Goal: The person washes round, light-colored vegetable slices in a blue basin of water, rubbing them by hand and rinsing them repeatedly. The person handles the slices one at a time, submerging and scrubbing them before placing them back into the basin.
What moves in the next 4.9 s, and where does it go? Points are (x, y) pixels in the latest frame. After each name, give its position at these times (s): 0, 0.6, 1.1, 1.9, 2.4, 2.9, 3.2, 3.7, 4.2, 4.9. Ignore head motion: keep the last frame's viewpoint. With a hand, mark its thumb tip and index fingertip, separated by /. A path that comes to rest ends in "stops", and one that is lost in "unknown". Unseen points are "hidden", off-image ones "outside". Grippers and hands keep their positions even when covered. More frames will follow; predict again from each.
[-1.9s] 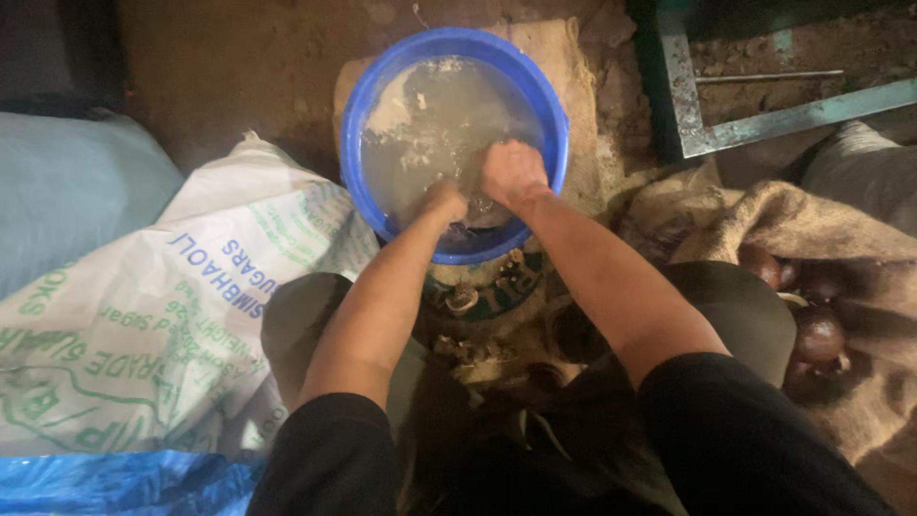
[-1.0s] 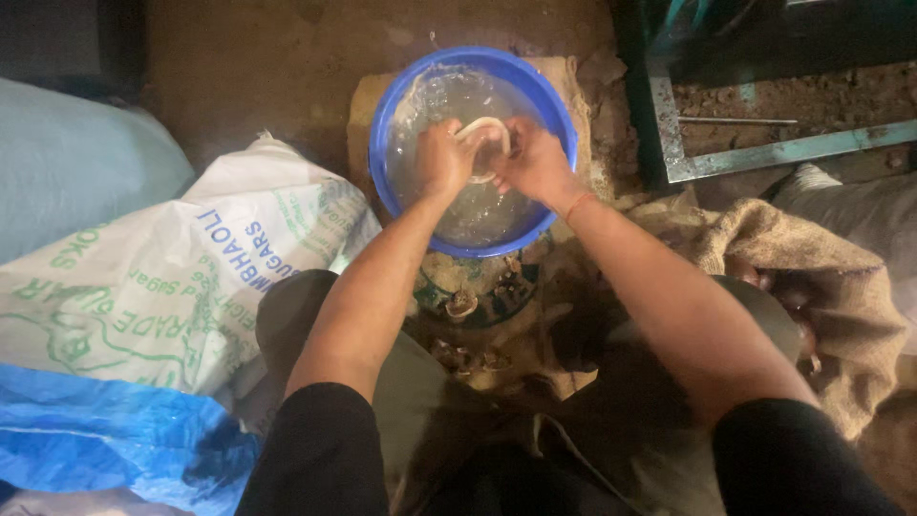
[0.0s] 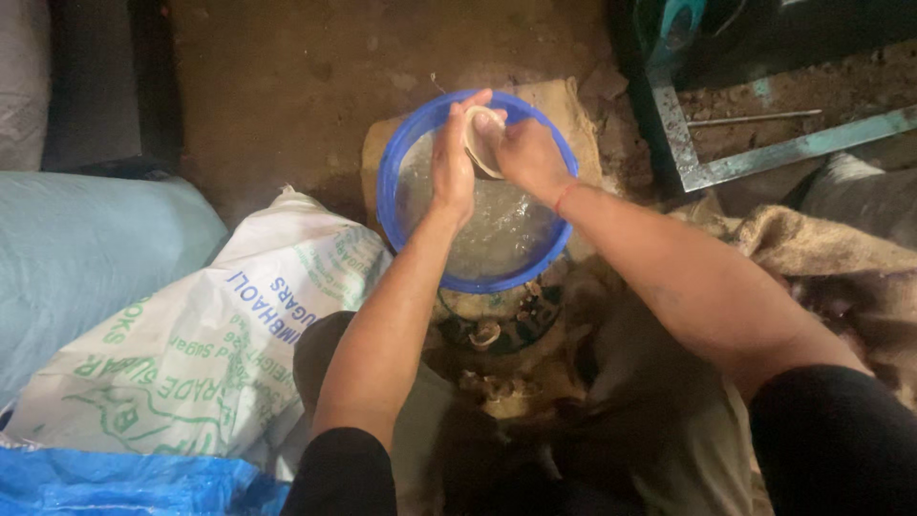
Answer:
brown cup-shaped slice with pale rim: (484, 142) (484, 129) (484, 161) (486, 165) (480, 143) (484, 135) (489, 135) (494, 126) (492, 127) (491, 134)
left hand: (451, 107)/(487, 95) (434, 116)/(473, 112) (453, 107)/(488, 136) (431, 92)/(456, 136) (428, 88)/(459, 124) (429, 89)/(459, 120) (438, 82)/(469, 124) (445, 82)/(472, 112) (437, 85)/(470, 110) (429, 84)/(466, 116)
right hand: (482, 121)/(496, 155) (493, 127)/(492, 124) (487, 151)/(489, 142) (483, 160)/(492, 165) (484, 143)/(477, 148) (484, 135)/(481, 143) (488, 135)/(486, 140) (488, 124)/(479, 113) (487, 123)/(481, 115) (482, 128)/(489, 127)

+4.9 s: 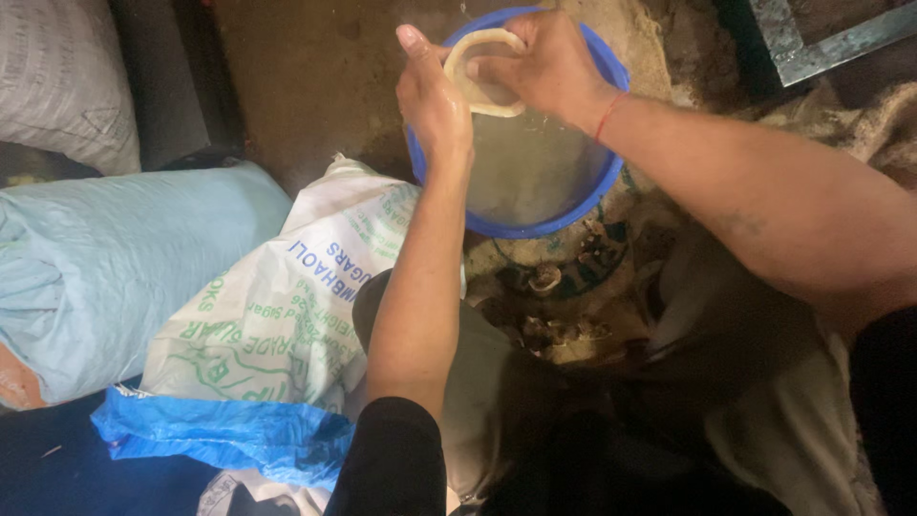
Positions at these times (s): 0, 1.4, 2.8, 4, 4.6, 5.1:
brown cup-shaped slice with pale rim: (487, 72) (510, 133) hidden hidden hidden hidden
brown cup-shaped slice with pale rim: hidden hidden hidden (502, 110) (473, 75) (505, 84)
left hand: (403, 35)/(460, 59) (501, 117)/(501, 95) (492, 187)/(490, 174) (477, 96)/(488, 109) (490, 72)/(476, 55) (507, 98)/(506, 78)
right hand: (475, 68)/(485, 65) (548, 75)/(560, 57) (879, 128)/outside (527, 130)/(508, 68) (497, 108)/(476, 56) (509, 103)/(489, 74)

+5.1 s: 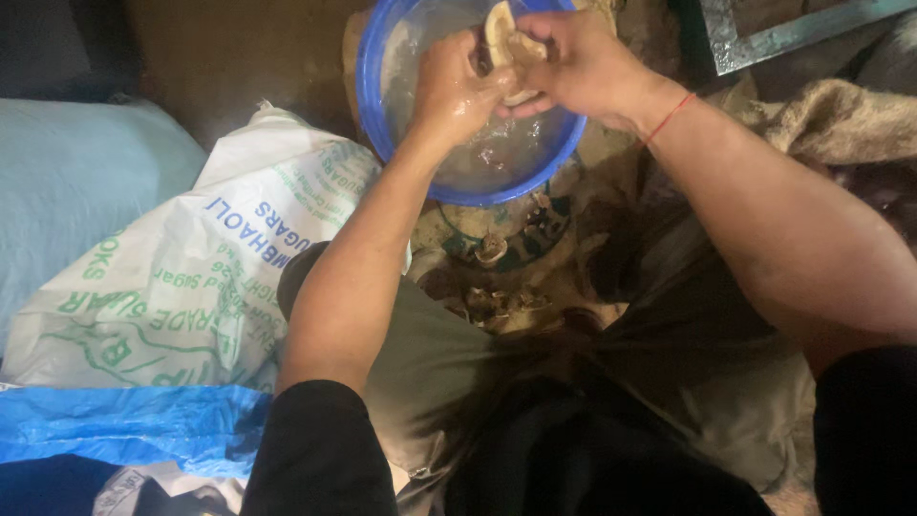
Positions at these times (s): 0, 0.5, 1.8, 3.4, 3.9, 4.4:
brown cup-shaped slice with pale rim: (509, 54) (480, 46) (446, 71) (879, 232) hidden hidden
brown cup-shaped slice with pale rim: hidden hidden hidden hidden (477, 115) (434, 9)
left hand: (509, 70)/(508, 48) (500, 63)/(483, 26) (440, 50)/(433, 34) (494, 153)/(489, 150) (509, 90)/(495, 90) outside
right hand: (514, 76)/(494, 40) (527, 64)/(511, 42) (510, 78)/(525, 79) (865, 214)/(899, 177) (695, 71)/(718, 54) (484, 67)/(448, 34)

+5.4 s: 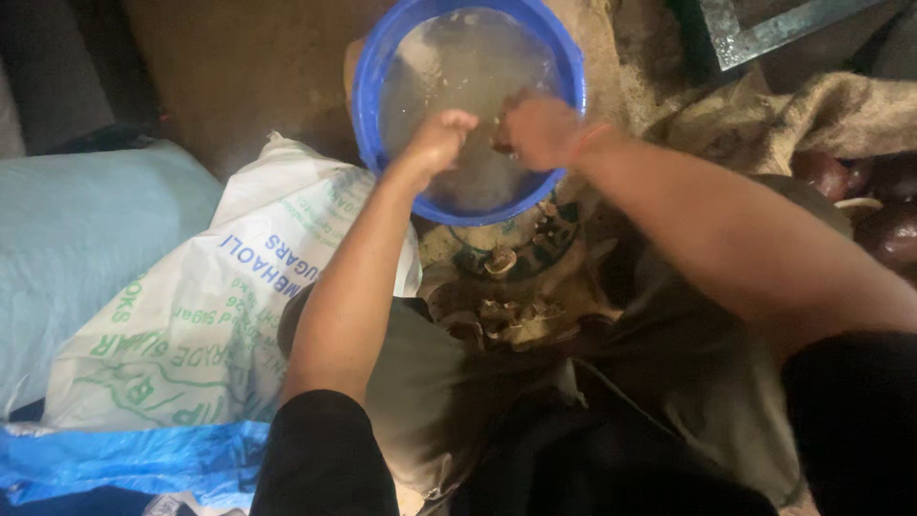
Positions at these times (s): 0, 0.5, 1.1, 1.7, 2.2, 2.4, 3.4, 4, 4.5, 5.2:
brown cup-shaped slice with pale rim: (483, 137) (500, 153) (531, 102) (885, 277) hidden hidden hidden hidden hidden hidden
small brown cup-shaped slice with pale rim: hidden hidden (471, 163) (484, 154) (454, 131) (439, 127) (467, 109) (484, 142) (492, 159) (517, 156)
left hand: (463, 132)/(479, 121) (469, 186)/(470, 172) (500, 151)/(488, 130) (492, 126)/(490, 115) (429, 93)/(467, 93) (410, 79)/(455, 89) (425, 79)/(467, 63) (453, 132)/(451, 139) (448, 191)/(448, 180) (439, 191)/(438, 171)
right hand: (522, 154)/(518, 146) (513, 165)/(515, 149) (563, 134)/(552, 113) (895, 272)/(901, 253) (654, 144)/(677, 117) (550, 174)/(555, 163) (459, 134)/(451, 113) (483, 177)/(481, 163) (476, 132)/(483, 141) (484, 164)/(485, 148)

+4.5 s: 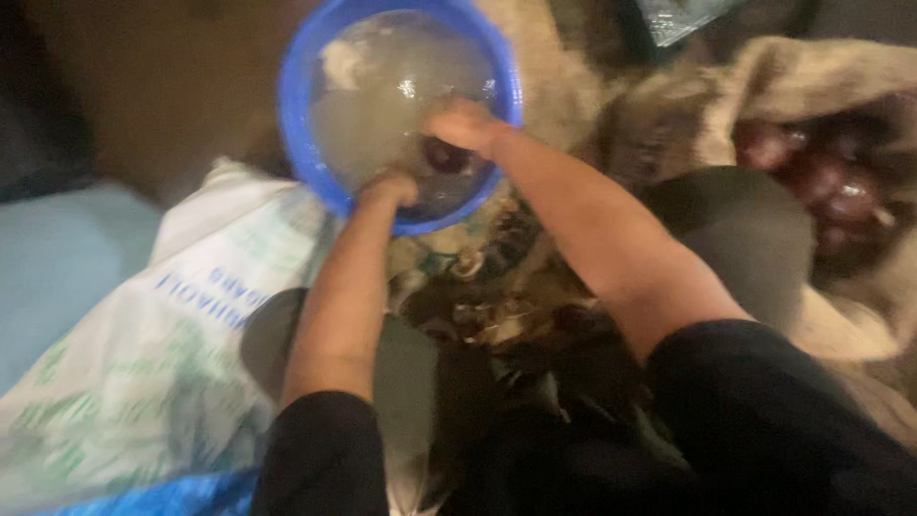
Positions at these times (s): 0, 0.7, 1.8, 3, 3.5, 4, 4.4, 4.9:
brown cup-shaped slice with pale rim: hidden hidden (368, 74) (386, 96) (404, 102) (413, 126) (408, 118) (402, 110)
left hand: (412, 189)/(412, 178) (404, 191)/(401, 171) (365, 122)/(408, 69) (371, 90)/(378, 82) (386, 103)/(393, 86) (384, 105)/(393, 93) (386, 103)/(387, 104) (392, 91)/(358, 95)
right hand: (424, 126)/(435, 135) (421, 154)/(423, 139) (588, 146)/(606, 72) (399, 80)/(396, 52) (411, 104)/(384, 74) (415, 110)/(407, 98) (423, 110)/(400, 97) (423, 127)/(388, 72)

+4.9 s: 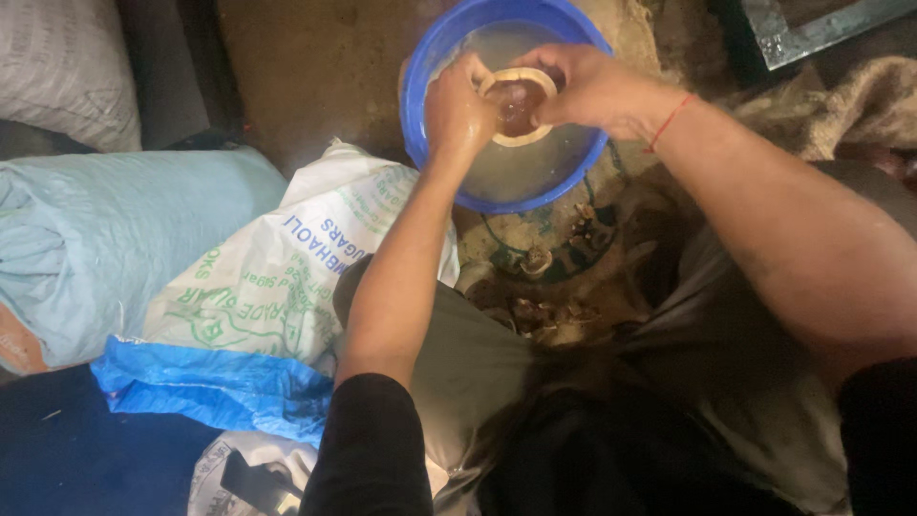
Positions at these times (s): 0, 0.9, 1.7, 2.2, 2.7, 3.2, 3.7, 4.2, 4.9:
brown cup-shaped slice with pale rim: (519, 106) (510, 97) (510, 126) (508, 165) (517, 96) (782, 41) hidden hidden hidden
brown angular slice with pale rim: hidden hidden hidden hidden hidden hidden hidden (463, 99) (423, 57)
left hand: (512, 91)/(483, 91) (496, 92)/(495, 101) (485, 109)/(485, 109) (506, 159)/(514, 170) (489, 154)/(494, 148) (488, 170)/(486, 164) (538, 119)/(535, 107) (434, 64)/(464, 64) (422, 70)/(412, 65)
right hand: (537, 120)/(513, 73) (528, 68)/(521, 70) (531, 122)/(515, 108) (524, 166)/(526, 127) (500, 120)/(508, 105) (756, 87)/(784, 22) outside (476, 127)/(462, 52) (428, 99)/(419, 38)

